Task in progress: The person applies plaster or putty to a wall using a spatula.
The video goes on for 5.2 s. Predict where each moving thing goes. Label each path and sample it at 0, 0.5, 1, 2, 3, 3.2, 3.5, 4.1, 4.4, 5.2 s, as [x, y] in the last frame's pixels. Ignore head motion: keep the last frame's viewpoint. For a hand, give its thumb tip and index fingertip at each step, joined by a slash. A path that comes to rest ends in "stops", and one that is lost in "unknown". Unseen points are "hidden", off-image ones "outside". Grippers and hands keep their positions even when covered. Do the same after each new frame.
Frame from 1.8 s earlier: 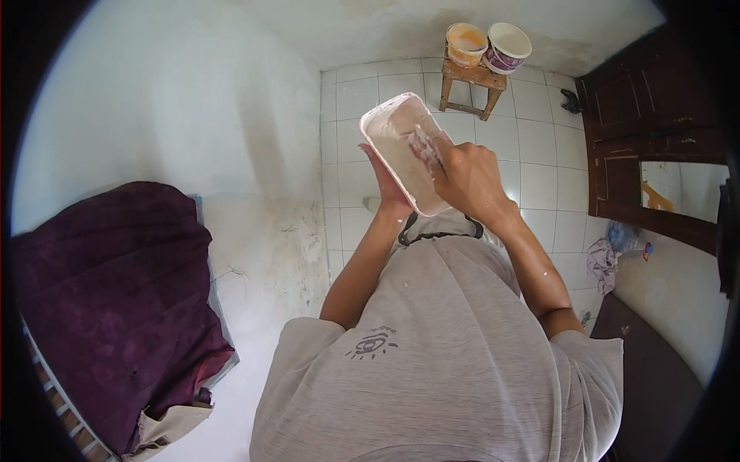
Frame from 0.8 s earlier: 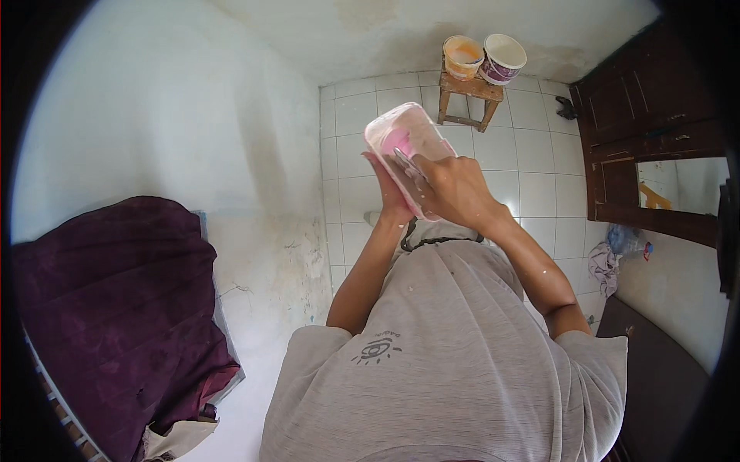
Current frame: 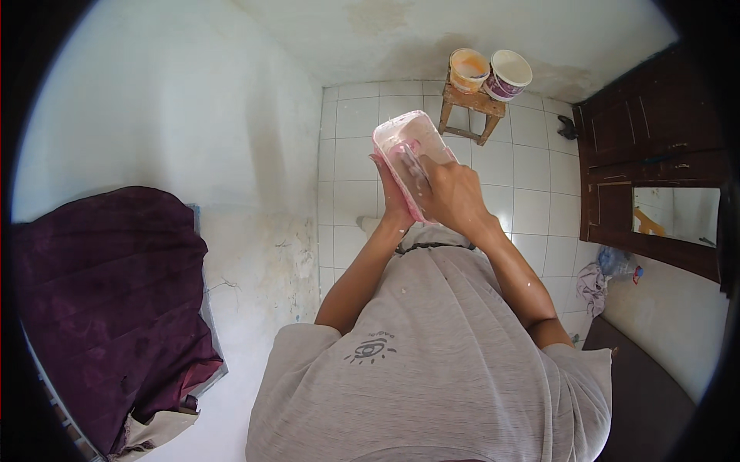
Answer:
pink plastic putty tub: [414, 163] [410, 159] [376, 171] [279, 162] [265, 128] [278, 104] [299, 78] [303, 58] [287, 52] [260, 52]
red putty spatula: [414, 165] [402, 148] [378, 163] [269, 164] [262, 122] [262, 98] [282, 66] [303, 36] [293, 24] [252, 43]
left hand: [368, 158]/[410, 140] [364, 155]/[404, 135] [330, 165]/[374, 141] [244, 161]/[283, 136] [232, 127]/[265, 104] [244, 104]/[277, 85] [262, 81]/[293, 65] [268, 59]/[301, 44] [254, 51]/[286, 36] [232, 55]/[262, 41]
right hand: [428, 179]/[430, 165] [414, 164]/[418, 156] [395, 177]/[391, 165] [279, 167]/[279, 157] [270, 132]/[272, 123] [271, 108]/[275, 103] [291, 72]/[294, 66] [309, 46]/[312, 42] [296, 34]/[298, 30] [258, 42]/[258, 36]

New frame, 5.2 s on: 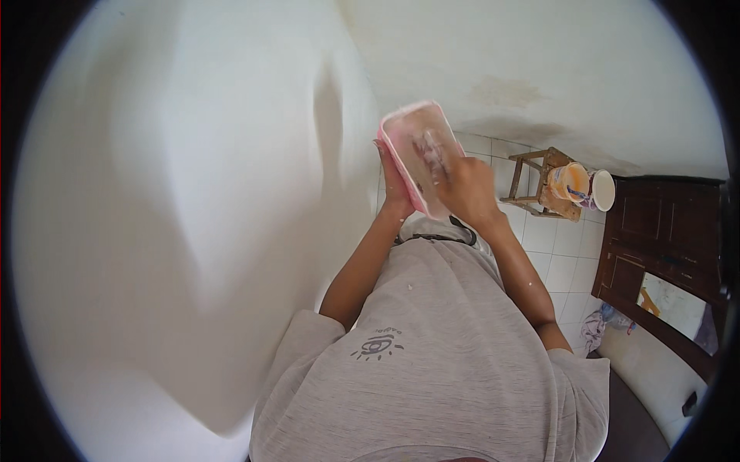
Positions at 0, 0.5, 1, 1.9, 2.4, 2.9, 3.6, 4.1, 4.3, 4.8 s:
pink plastic putty tub: [423, 158] [423, 139] [435, 121] [414, 167] [429, 173] [442, 214] [438, 225] stops
red putty spatula: [432, 155] [439, 133] [478, 103] [473, 102] [459, 119] [440, 125] [437, 106] [433, 90] [424, 108] [460, 107]
left hand: [370, 142]/[414, 125] [373, 127]/[416, 108] [392, 109]/[426, 92] [371, 178]/[391, 148] [385, 168]/[409, 148] [409, 214]/[423, 197] [411, 224]/[423, 210] [409, 223]/[421, 212] [411, 219]/[423, 208] [410, 217]/[426, 209]
right hand: [448, 163]/[446, 147] [456, 143]/[454, 133] [491, 104]/[483, 104] [496, 104]/[484, 105] [464, 119]/[461, 120] [437, 127]/[435, 126] [441, 108]/[439, 103] [432, 91]/[433, 88] [429, 107]/[427, 106] [464, 112]/[460, 110]

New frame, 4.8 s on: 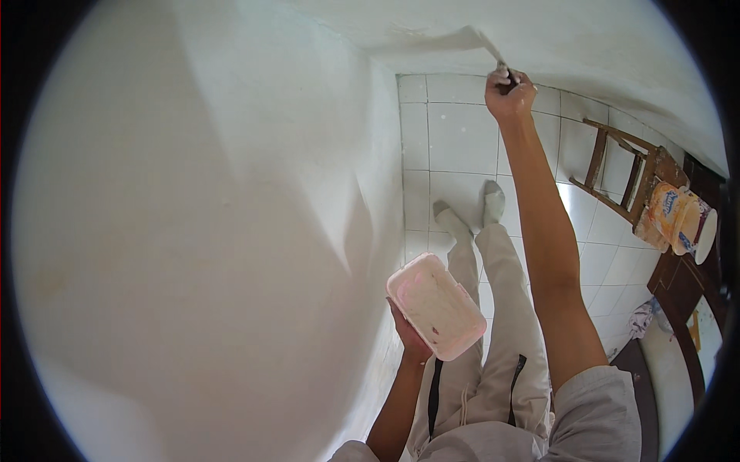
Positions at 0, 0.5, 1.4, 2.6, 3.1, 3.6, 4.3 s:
red putty spatula: [495, 55] [441, 47] [439, 72] [411, 61] [405, 50] [433, 87] [408, 58]
left hand: [391, 295]/[425, 273] [394, 296]/[424, 275] [396, 308]/[416, 286] [407, 289]/[437, 268] [404, 286]/[435, 266] [405, 288]/[439, 267] [397, 288]/[435, 262]
right hand: [503, 66]/[494, 62] [465, 49]/[458, 46] [443, 85]/[441, 84] [417, 72]/[410, 76] [422, 76]/[418, 72] [457, 94]/[454, 86] [425, 78]/[420, 77]

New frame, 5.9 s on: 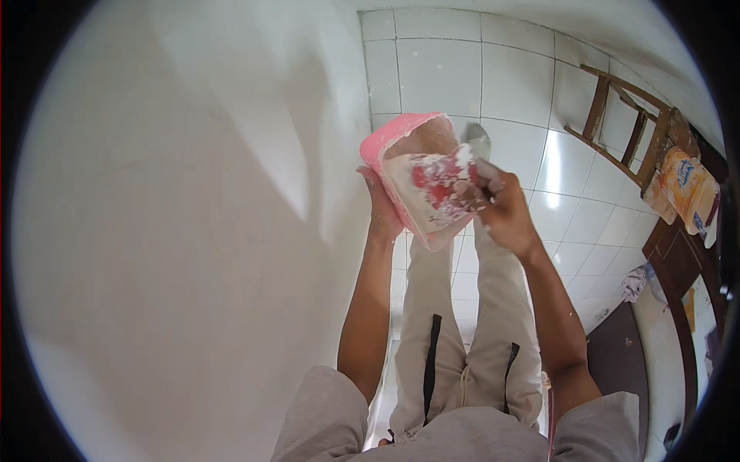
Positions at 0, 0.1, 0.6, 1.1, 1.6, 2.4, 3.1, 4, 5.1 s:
pink plastic putty tub: [410, 171] [399, 169] [376, 184] [389, 187] [384, 188] [390, 187] [389, 190] [396, 184] [382, 182]
red putty spatula: [435, 185] [455, 157] [381, 14] outside outside [373, 3] [356, 18] [420, 66] [412, 2]
left hand: [348, 170]/[391, 141] [346, 165]/[382, 137] [332, 183]/[355, 157] [343, 184]/[376, 158] [343, 188]/[369, 167] [349, 185]/[377, 163] [343, 188]/[371, 167] [350, 184]/[376, 163] [345, 182]/[369, 159]
right hand: [458, 191]/[452, 175] [476, 152]/[465, 142] [395, 17]/[388, 13] outside outside/[332, 2] [373, 10]/[373, 10] [353, 19]/[353, 18] [432, 82]/[433, 86] [431, 5]/outside

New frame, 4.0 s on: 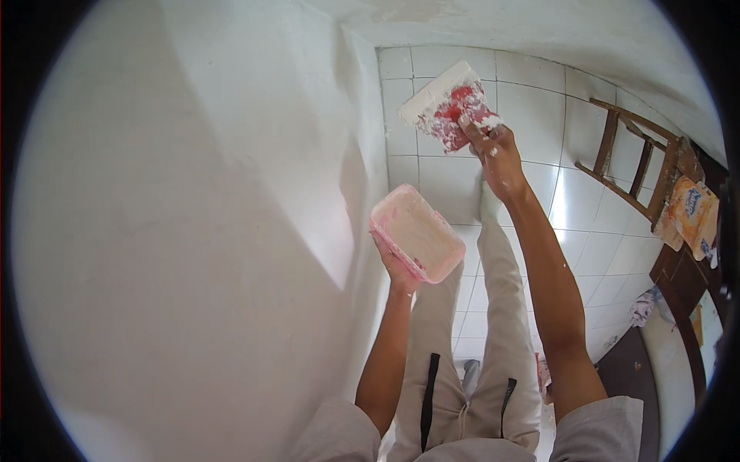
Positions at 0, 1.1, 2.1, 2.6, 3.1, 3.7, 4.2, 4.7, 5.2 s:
pink plastic putty tub: [417, 233] [403, 231] [412, 230] [416, 227] [411, 226] [415, 266] [396, 450] hidden hidden
red putty spatula: [451, 109] [433, 34] [428, 43] [425, 132] [474, 252] [519, 353] hidden hidden hidden
left hand: [370, 234]/[396, 210] [364, 232]/[389, 206] [370, 230]/[396, 205] [365, 227]/[392, 198] [354, 230]/[388, 194] [392, 330]/[376, 249] outside/[323, 371] unknown
right hand: [465, 127]/[464, 132] [452, 39]/[445, 32] [425, 47]/[421, 42] [442, 150]/[436, 137] [506, 261]/[491, 260] [535, 386]/[554, 352] unknown

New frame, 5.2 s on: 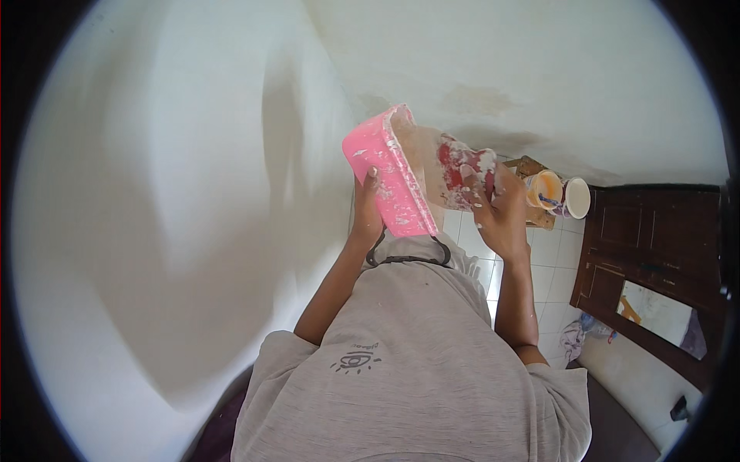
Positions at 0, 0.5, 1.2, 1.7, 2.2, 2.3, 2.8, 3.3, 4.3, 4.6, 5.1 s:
pink plastic putty tub: [392, 170] [395, 174] [398, 172] [399, 168] [406, 167] [406, 166] [408, 166] [401, 159] [402, 158] [400, 158] [409, 158]
red putty spatula: [457, 171] [442, 183] [437, 168] [435, 167] [442, 169] [443, 169] [448, 178] [473, 131] [431, 163] [426, 165] [494, 147]
left hand: [365, 167]/[376, 152] [385, 161]/[369, 138] [379, 151]/[378, 139] [382, 147]/[383, 138] [391, 143]/[397, 137] [392, 143]/[398, 138] [392, 143]/[411, 142] [380, 137]/[390, 134] [393, 136]/[409, 137] [393, 137]/[411, 138] [383, 137]/[402, 136]
right hand: [472, 177]/[474, 169] [445, 191]/[449, 177] [444, 186]/[445, 167] [439, 186]/[439, 168] [445, 195]/[443, 167] [445, 194]/[444, 168] [437, 193]/[441, 173] [483, 153]/[484, 150] [438, 185]/[439, 171] [436, 192]/[436, 178] [494, 173]/[504, 159]

